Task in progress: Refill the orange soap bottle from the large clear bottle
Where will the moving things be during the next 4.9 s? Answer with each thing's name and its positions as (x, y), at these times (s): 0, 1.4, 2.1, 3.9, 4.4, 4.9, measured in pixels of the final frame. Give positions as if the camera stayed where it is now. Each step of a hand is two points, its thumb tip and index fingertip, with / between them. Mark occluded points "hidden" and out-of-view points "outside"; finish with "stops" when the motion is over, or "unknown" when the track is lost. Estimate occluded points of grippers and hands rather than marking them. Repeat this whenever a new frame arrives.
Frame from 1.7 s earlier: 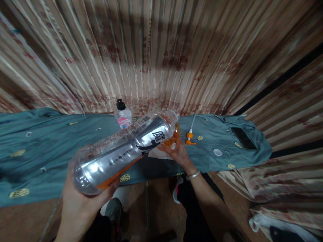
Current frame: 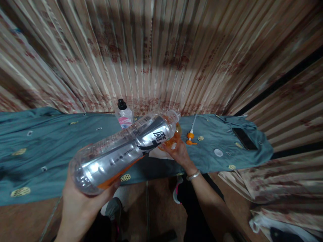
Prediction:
left hand: (114, 176)/(95, 155) (112, 177)/(94, 152) (112, 177)/(96, 154) (138, 161)/(98, 129) (118, 174)/(93, 158) (116, 176)/(92, 154)

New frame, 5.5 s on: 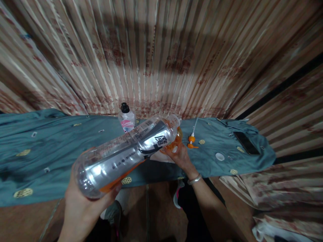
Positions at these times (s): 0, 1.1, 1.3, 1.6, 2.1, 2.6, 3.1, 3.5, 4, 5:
left hand: (115, 179)/(95, 158) (116, 179)/(96, 159) (117, 178)/(96, 158) (114, 181)/(92, 159) (116, 180)/(94, 160) (114, 180)/(92, 159) (114, 180)/(94, 159) (114, 181)/(94, 156) (113, 181)/(94, 155) (120, 176)/(100, 154)

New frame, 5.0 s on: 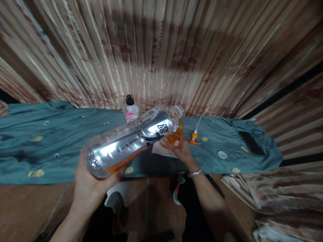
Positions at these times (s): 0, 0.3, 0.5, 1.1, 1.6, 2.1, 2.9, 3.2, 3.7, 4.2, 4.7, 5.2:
left hand: (122, 164)/(104, 142) (122, 164)/(102, 145) (121, 164)/(102, 146) (119, 166)/(100, 147) (120, 166)/(102, 143) (120, 165)/(102, 144) (122, 164)/(104, 140) (120, 165)/(102, 141) (120, 165)/(102, 145) stops

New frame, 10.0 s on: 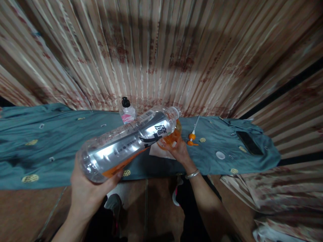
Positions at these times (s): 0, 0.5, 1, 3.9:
large clear bottle with silver label: (130, 145) (131, 145) (131, 145) (136, 144)
left hand: (118, 167)/(99, 151) (120, 169)/(100, 145) (120, 168)/(101, 145) (124, 167)/(104, 143)

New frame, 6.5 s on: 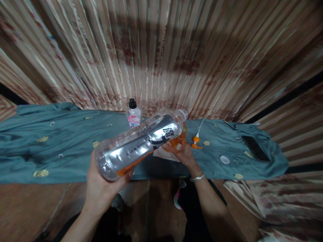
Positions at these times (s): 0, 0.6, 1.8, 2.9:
left hand: (132, 163)/(113, 149) (136, 164)/(114, 143) (137, 168)/(111, 144) (138, 167)/(113, 144)

